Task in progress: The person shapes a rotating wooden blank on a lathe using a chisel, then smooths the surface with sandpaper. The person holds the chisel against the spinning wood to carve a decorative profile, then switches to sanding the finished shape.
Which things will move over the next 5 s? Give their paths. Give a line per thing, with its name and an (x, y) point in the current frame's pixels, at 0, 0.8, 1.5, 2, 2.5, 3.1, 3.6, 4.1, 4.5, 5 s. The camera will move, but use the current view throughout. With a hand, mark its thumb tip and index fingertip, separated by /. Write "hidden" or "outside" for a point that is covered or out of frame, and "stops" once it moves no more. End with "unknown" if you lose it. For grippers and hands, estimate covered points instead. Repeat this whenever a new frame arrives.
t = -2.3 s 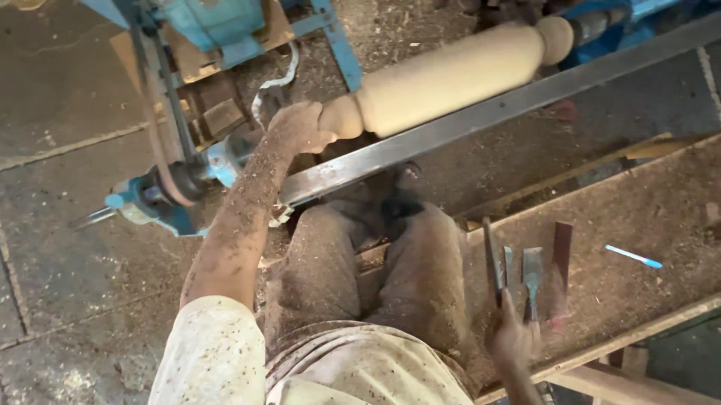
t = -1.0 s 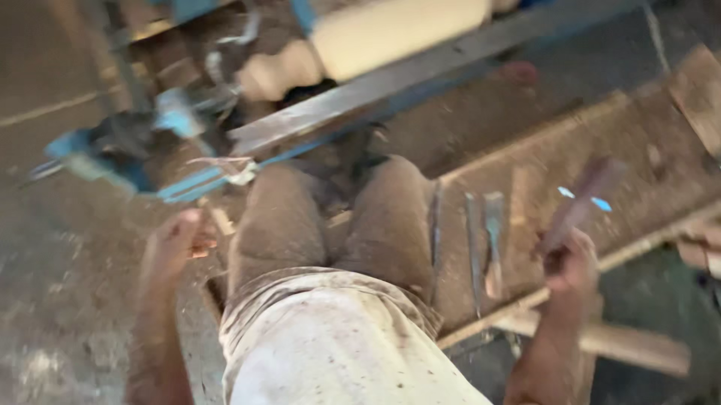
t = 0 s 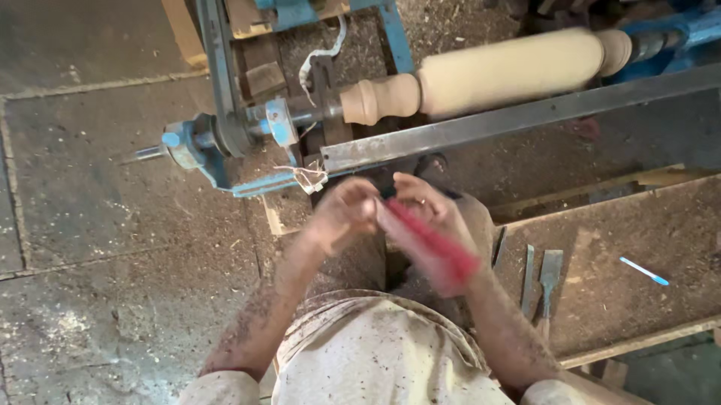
red sandpaper strip: (426, 244) (386, 197) (384, 109) (307, 129) (307, 93) (336, 70) (332, 73) (322, 75) (328, 73) (327, 71)
left hand: (374, 205)/(380, 194) (367, 180)/(372, 162) (349, 181)/(352, 158) (361, 168)/(369, 163) (342, 136)/(342, 127) (362, 98)/(356, 104) (359, 103)/(358, 98) (353, 104)/(349, 99) (358, 100)/(357, 94) (357, 104)/(356, 94)
right hand: (403, 201)/(387, 195) (385, 206)/(385, 189) (389, 197)/(394, 193) (376, 188)/(379, 180) (355, 152)/(360, 155) (355, 123)/(365, 126) stops

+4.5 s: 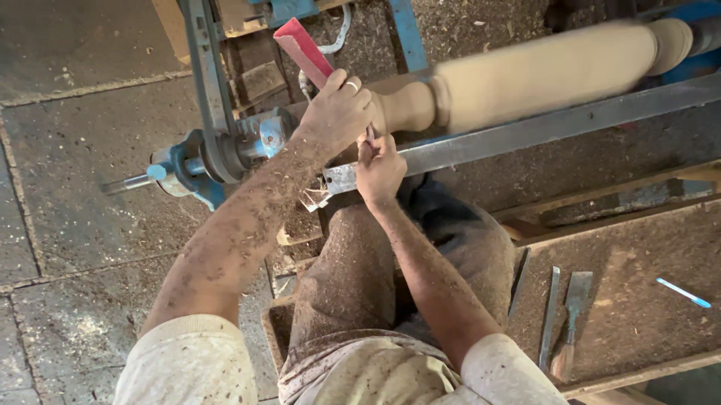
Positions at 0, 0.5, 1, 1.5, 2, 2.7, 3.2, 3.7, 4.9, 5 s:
red sandpaper strip: (328, 84) (326, 82) (332, 82) (338, 75) (338, 80) (370, 47) (344, 79) (351, 77) (366, 71) (367, 72)
left hand: (362, 115)/(361, 108) (361, 119)/(360, 108) (363, 126)/(363, 111) (367, 119)/(365, 109) (364, 131)/(366, 109) (382, 100)/(392, 96) (354, 133)/(366, 123) (351, 129)/(361, 120) (377, 118)/(378, 109) (376, 121)/(379, 106)
right hand: (362, 138)/(371, 148) (361, 138)/(369, 146) (365, 136)/(373, 146) (364, 137)/(372, 145) (368, 136)/(376, 149) (404, 135)/(409, 125) (360, 167)/(371, 136) (360, 165)/(368, 137) (380, 138)/(393, 148) (380, 139)/(391, 150)

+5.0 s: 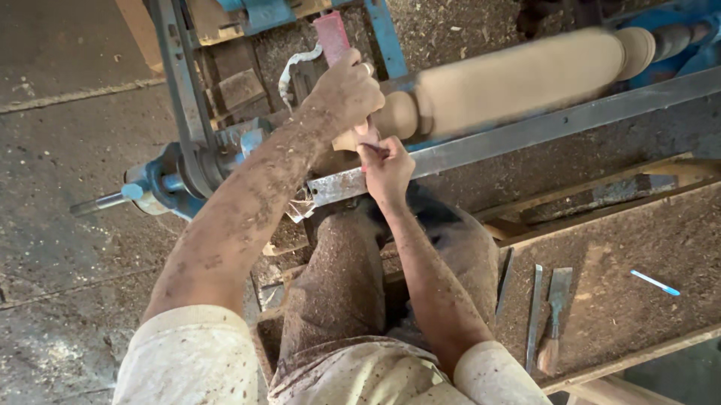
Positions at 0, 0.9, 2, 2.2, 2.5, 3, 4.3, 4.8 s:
red sandpaper strip: (347, 79) (361, 76) (329, 117) (331, 113) (335, 113) (327, 119) (344, 82) (351, 85)
left hand: (358, 127)/(360, 112) (368, 117)/(369, 107) (357, 127)/(356, 115) (357, 136)/(355, 115) (356, 142)/(353, 115) (364, 111)/(359, 96) (348, 127)/(352, 113) (361, 129)/(365, 99)
right hand: (362, 144)/(373, 155) (367, 142)/(374, 148) (353, 166)/(363, 136) (352, 167)/(362, 139) (353, 169)/(360, 142) (360, 160)/(366, 134) (358, 145)/(370, 151) (366, 146)/(372, 151)

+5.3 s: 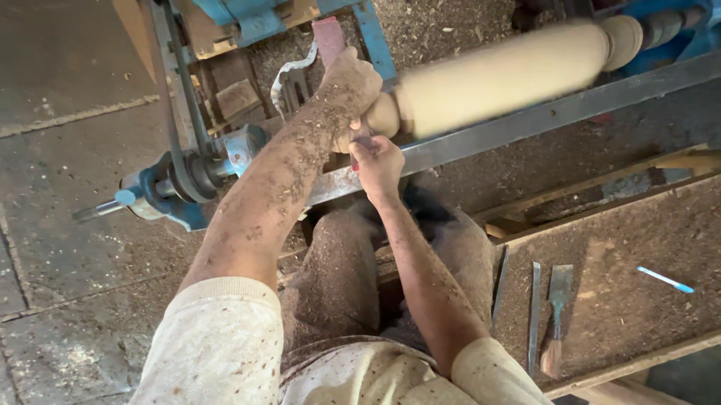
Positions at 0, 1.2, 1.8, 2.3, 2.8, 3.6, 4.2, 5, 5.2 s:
red sandpaper strip: (344, 88) (310, 100) (346, 85) (344, 83) (339, 96) (336, 97) (342, 98) (343, 100) (350, 96)
left hand: (369, 91)/(361, 94) (319, 132)/(323, 130) (358, 100)/(351, 105) (360, 96)/(352, 101) (368, 114)/(362, 106) (359, 122)/(350, 117) (364, 119)/(361, 107) stops
right hand: (354, 144)/(360, 149) (331, 172)/(333, 152) (356, 139)/(363, 142) (363, 133)/(366, 135) (361, 139)/(367, 145) (361, 138)/(363, 135) (365, 137)/(371, 142) (366, 136)/(370, 130) (370, 133)/(374, 134)

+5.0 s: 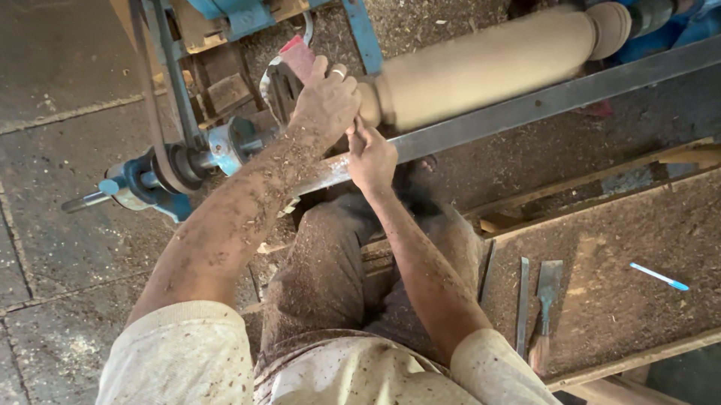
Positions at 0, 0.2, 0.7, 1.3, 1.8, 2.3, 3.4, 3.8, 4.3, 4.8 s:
red sandpaper strip: (327, 92) (333, 89) (339, 75) (316, 89) (305, 113) (284, 141) (374, 266) (380, 249) (366, 159) (356, 158)
left hand: (349, 112)/(347, 100) (349, 112)/(349, 99) (349, 102)/(344, 91) (361, 114)/(338, 104) (331, 117)/(328, 112) (302, 153)/(306, 145) (357, 224)/(362, 215) (354, 204)/(350, 189) (345, 68)/(333, 61) (363, 94)/(363, 109)
right hand: (351, 128)/(356, 123) (354, 126)/(359, 126) (348, 122)/(354, 136) (339, 152)/(340, 128) (330, 160)/(332, 129) (341, 168)/(341, 156) (376, 262)/(364, 238) (375, 241)/(373, 220) (357, 151)/(357, 140) (378, 138)/(385, 129)

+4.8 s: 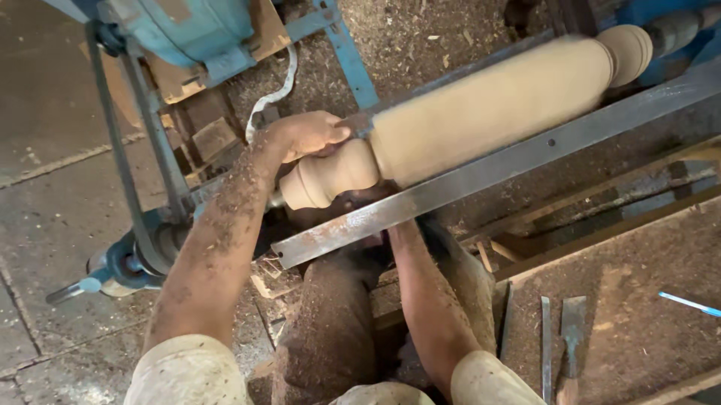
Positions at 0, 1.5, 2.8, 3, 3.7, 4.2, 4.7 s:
red sandpaper strip: (355, 196) (350, 195) (368, 192) (367, 193) (365, 239) (389, 244) (380, 165)
left hand: (356, 133)/(356, 145) (343, 145)/(342, 142) (351, 138)/(358, 133) (354, 134)/(363, 133) (332, 130)/(328, 106) (365, 238)/(350, 231) (377, 142)/(370, 120)
right hand: (375, 170)/(382, 157) (350, 172)/(350, 162) (365, 164)/(367, 157) (358, 166)/(358, 159) (349, 208)/(351, 197) (407, 269)/(401, 233) (379, 193)/(392, 165)

